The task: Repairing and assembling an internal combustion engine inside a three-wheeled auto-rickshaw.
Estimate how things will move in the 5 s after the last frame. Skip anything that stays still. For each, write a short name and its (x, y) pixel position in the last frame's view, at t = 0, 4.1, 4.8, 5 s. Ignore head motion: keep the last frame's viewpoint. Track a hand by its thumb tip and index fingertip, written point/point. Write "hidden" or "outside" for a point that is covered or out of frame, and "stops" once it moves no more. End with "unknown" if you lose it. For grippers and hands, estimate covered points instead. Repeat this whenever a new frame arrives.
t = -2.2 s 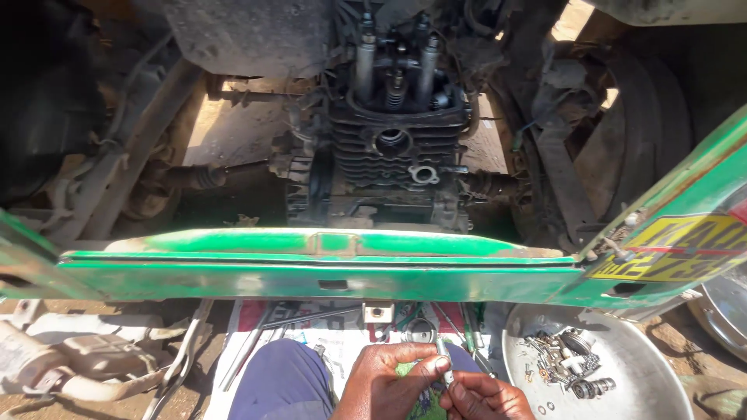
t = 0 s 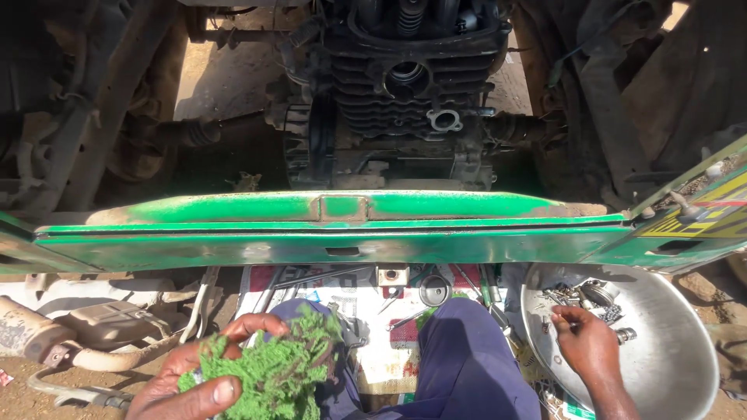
green cleaning rag: (266, 373) (396, 372) (399, 390) (378, 362)
perforated metal cam sprocket: hidden hidden (578, 360) (627, 331)
left hand: (248, 392)/(260, 380) (388, 381)/(403, 369) (376, 396)/(384, 390) (368, 381)/(371, 365)
right hand: (546, 327)/(547, 322) (557, 352)/(589, 346) (580, 357)/(586, 357) (607, 340)/(618, 346)

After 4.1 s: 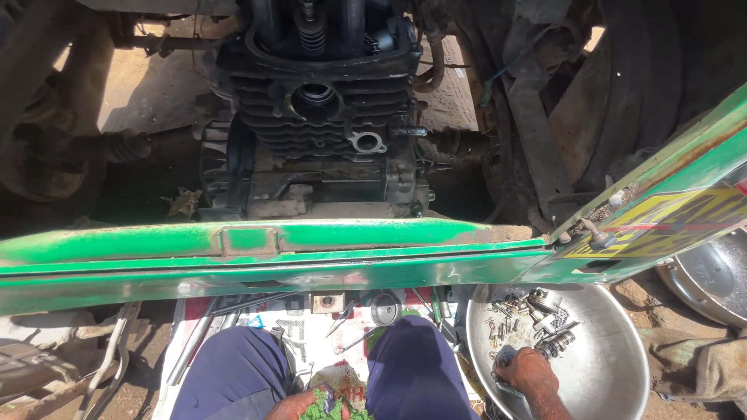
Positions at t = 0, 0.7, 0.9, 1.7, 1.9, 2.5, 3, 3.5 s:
green cleaning rag: (329, 408) outside (305, 402) (226, 362) (228, 386) (251, 375) (237, 371) (197, 365)
perforated metal cam sprocket: hidden (517, 376) (555, 350) (377, 401) (389, 306) (361, 294) (291, 363) (337, 321)
left hand: outside/(337, 404) outside outside/(298, 406) (248, 319)/(244, 299) (242, 381)/(219, 289) (219, 354)/(225, 265) (263, 332)/(255, 274) (213, 334)/(203, 279)
right hand: (495, 371)/(524, 363) (519, 374)/(524, 373) (537, 359)/(547, 365) (394, 399)/(384, 368) (397, 362)/(393, 326) (378, 374)/(392, 314) (358, 365)/(359, 329) (364, 344)/(346, 330)

